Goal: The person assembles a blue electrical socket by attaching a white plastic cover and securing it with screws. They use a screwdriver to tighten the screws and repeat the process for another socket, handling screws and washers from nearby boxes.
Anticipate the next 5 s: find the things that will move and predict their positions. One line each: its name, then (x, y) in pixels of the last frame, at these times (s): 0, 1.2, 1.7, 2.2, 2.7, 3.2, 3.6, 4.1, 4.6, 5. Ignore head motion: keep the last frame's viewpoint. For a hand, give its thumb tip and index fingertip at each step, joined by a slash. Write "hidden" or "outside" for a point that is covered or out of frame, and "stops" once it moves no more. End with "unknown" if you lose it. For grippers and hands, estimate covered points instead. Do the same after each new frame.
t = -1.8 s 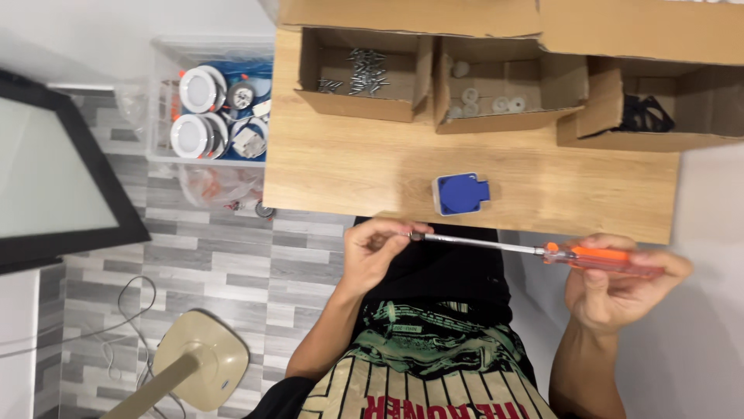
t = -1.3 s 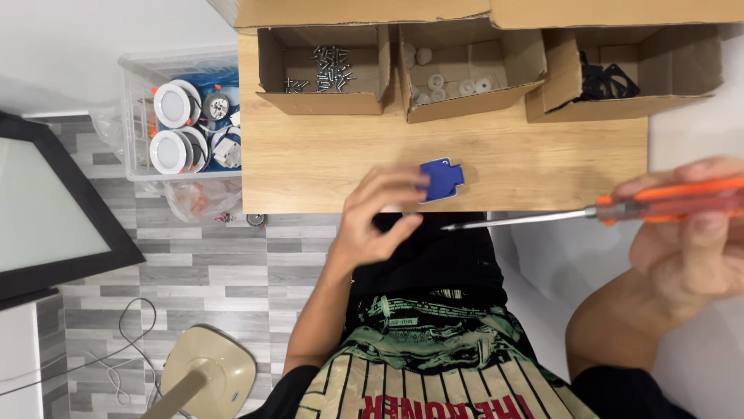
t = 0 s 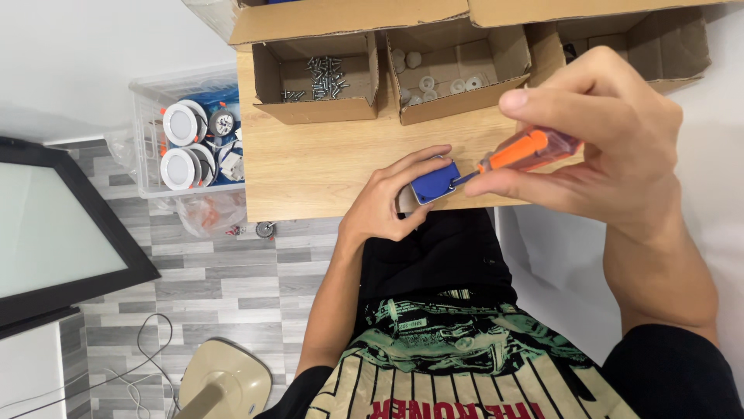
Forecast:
orange-handled screwdriver: (493, 164) (493, 177) (488, 173) (491, 166) (483, 181) (487, 167) (488, 169) (485, 172) (479, 180) (486, 180)
right hand: (473, 185)/(515, 103) (517, 198)/(513, 144) (455, 193)/(498, 120) (460, 169)/(489, 112) (515, 190)/(466, 161) (434, 177)/(486, 112) (507, 181)/(466, 139) (446, 176)/(485, 126) (511, 195)/(482, 156) (445, 197)/(470, 150)

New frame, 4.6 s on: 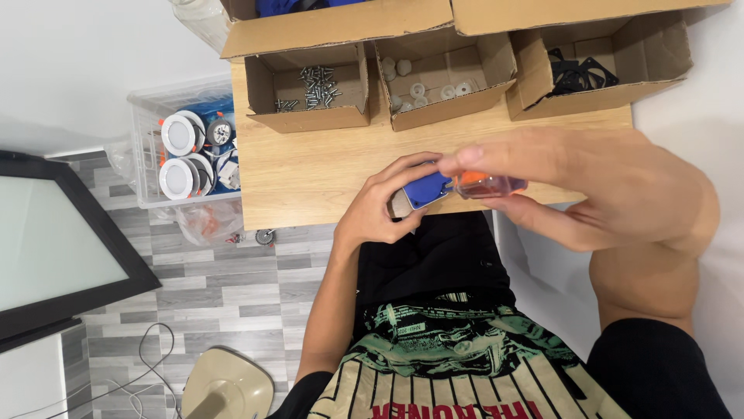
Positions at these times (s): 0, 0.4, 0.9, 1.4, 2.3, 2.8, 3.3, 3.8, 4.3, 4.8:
orange-handled screwdriver: (465, 183) (472, 183) (465, 184) (459, 182) (463, 151) (464, 141) (454, 117) (372, 60) (378, 54) (448, 93)
blue socket with white base: (424, 189) (425, 188) (423, 191) (423, 191) (427, 181) (427, 176) (424, 170) stops
small silver screw: hidden hidden hidden hidden (445, 170) (441, 162) (439, 155) stops
left hand: (420, 206)/(440, 166) (420, 207)/(441, 166) (424, 206)/(436, 173) (428, 206)/(436, 167) (450, 212)/(425, 161) (452, 196)/(416, 155) (424, 225)/(408, 223) (364, 219)/(359, 207) (348, 221)/(346, 227) (341, 204)/(340, 203)
right hand: (498, 196)/(466, 159) (433, 200)/(455, 154) (489, 194)/(440, 163) (456, 203)/(437, 155) (453, 164)/(479, 104) (480, 155)/(494, 91) (512, 129)/(508, 92) (404, 86)/(435, 53) (414, 69)/(450, 38) (502, 109)/(549, 74)

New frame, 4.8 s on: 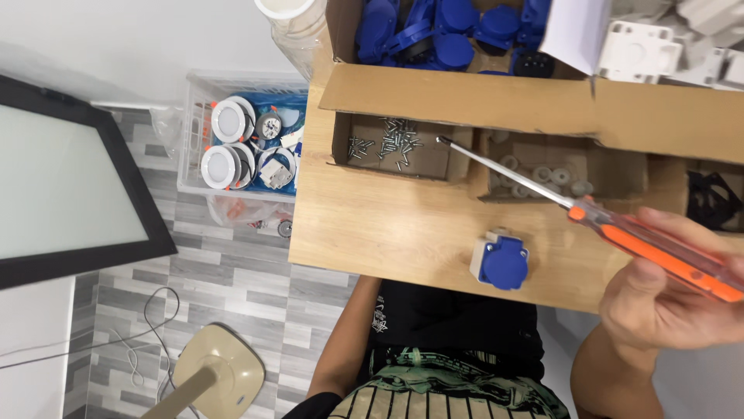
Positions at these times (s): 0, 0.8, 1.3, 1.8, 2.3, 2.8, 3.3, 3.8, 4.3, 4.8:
orange-handled screwdriver: (580, 212) (640, 334) (623, 337) (617, 355) (672, 391) (665, 346) (641, 336) (646, 350) (625, 323) (634, 343)
small silver screw: (439, 140) (465, 284) (461, 308) (472, 325) (520, 351) (552, 331) (553, 329) (563, 341) (554, 321) (562, 332)
left hand: (379, 223)/(379, 223) (440, 338)/(437, 324) (470, 320)/(471, 314) (471, 330)/(476, 319) (505, 359)/(505, 329) (519, 303)/(530, 252) (505, 289)/(526, 252) (508, 290)/(526, 254) (512, 296)/(522, 255) (513, 297)/(519, 254)
right hand: (649, 257)/(731, 248) (740, 376)/outside (714, 373)/outside (707, 392)/outside outside (732, 371)/outside (651, 339)/outside (681, 359)/outside (622, 332)/(743, 285) (618, 345)/(727, 322)

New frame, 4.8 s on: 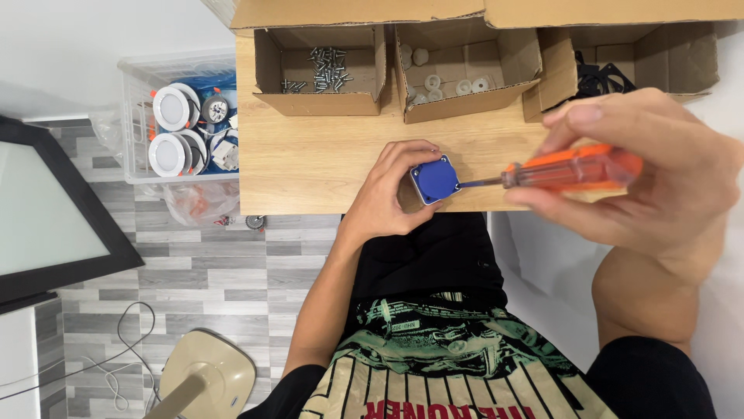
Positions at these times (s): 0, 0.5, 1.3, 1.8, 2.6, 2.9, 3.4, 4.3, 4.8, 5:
orange-handled screwdriver: (514, 177) (512, 186) (511, 186) (507, 181) (506, 189) (505, 187) (507, 180) (497, 179) stops
right hand: (507, 190)/(569, 125) (556, 203)/(568, 145) (545, 211)/(568, 152) (479, 207)/(561, 138) (471, 208)/(542, 153) (548, 202)/(543, 154) (493, 205)/(544, 136) (514, 193)/(527, 127) (487, 204)/(525, 139) (502, 200)/(527, 129)

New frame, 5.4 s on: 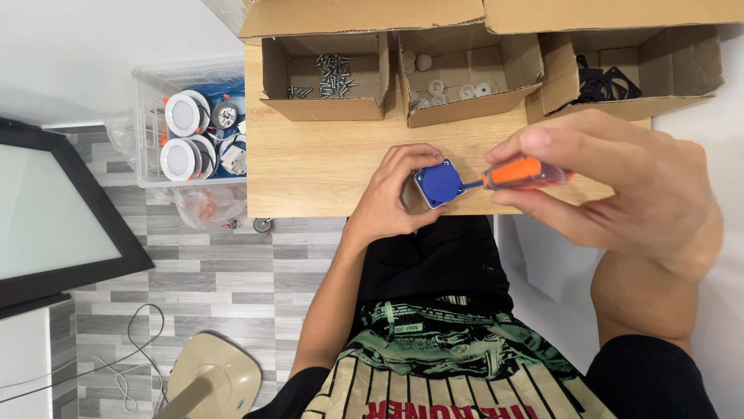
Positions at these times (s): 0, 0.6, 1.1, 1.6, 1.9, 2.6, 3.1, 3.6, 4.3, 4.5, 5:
orange-handled screwdriver: (492, 178) (493, 182) (504, 160) (545, 159) (571, 160) (403, 67) (445, 82) (474, 106) (527, 109) (532, 131) (549, 164)
small silver screw: (462, 187) (459, 188) (433, 157) (426, 155) (422, 156) (426, 157) (428, 159) (430, 165) (430, 165) (430, 165) hidden
small silver screw: hidden hidden hidden hidden hidden hidden (332, 68) (344, 86) (375, 86) (371, 123) (379, 160)
left hand: (448, 209)/(441, 162) (448, 221)/(438, 162) (456, 209)/(425, 162) (459, 196)/(424, 161) (449, 191)/(423, 160) (460, 196)/(424, 158) (464, 215)/(420, 157) (381, 178)/(352, 151) (356, 149)/(343, 127) (369, 150)/(352, 122) (378, 163)/(374, 156)
right hand: (501, 195)/(527, 140) (532, 187)/(539, 133) (505, 171)/(551, 155) (567, 225)/(586, 159) (572, 199)/(575, 139) (433, 77)/(469, 55) (491, 92)/(534, 68) (524, 122)/(593, 113) (589, 125)/(654, 117) (605, 144)/(654, 125) (630, 172)/(672, 148)

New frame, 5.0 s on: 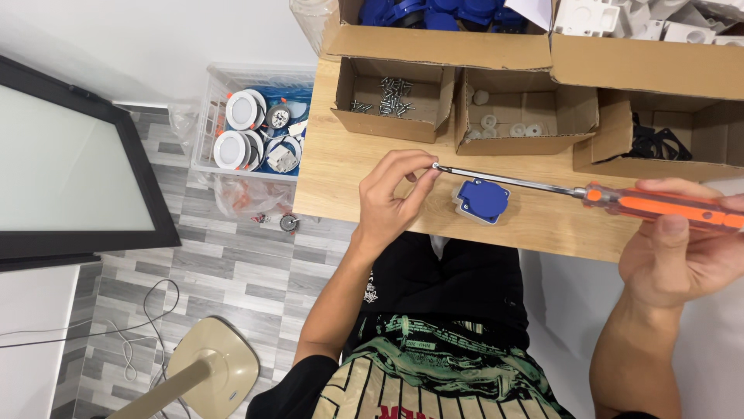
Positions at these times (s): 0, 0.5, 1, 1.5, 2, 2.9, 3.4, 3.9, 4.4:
orange-handled screwdriver: (595, 196) (595, 220) (623, 254) (630, 232) (583, 201) (565, 170) (557, 170) (557, 179) (558, 189)
blue socket with white base: (482, 200) (482, 200) (482, 200) (486, 202) (476, 215) (477, 208) stops
small silver screw: (436, 166) (443, 187) (483, 218) (531, 222) (523, 204) (522, 176) (523, 175) (516, 187) (512, 185)
left hand: (435, 168)/(434, 161) (437, 188)/(435, 186) (476, 220)/(472, 213) (482, 229)/(509, 201) (492, 244)/(500, 196) (495, 237)/(490, 182) stops
right hand: (676, 213)/(722, 196) (675, 243)/(742, 234) (708, 290)/outside (672, 243)/outside (607, 209)/(644, 152) (599, 194)/(617, 119) (549, 193)/(573, 123) (540, 186)/(583, 127) (598, 214)/(569, 172)

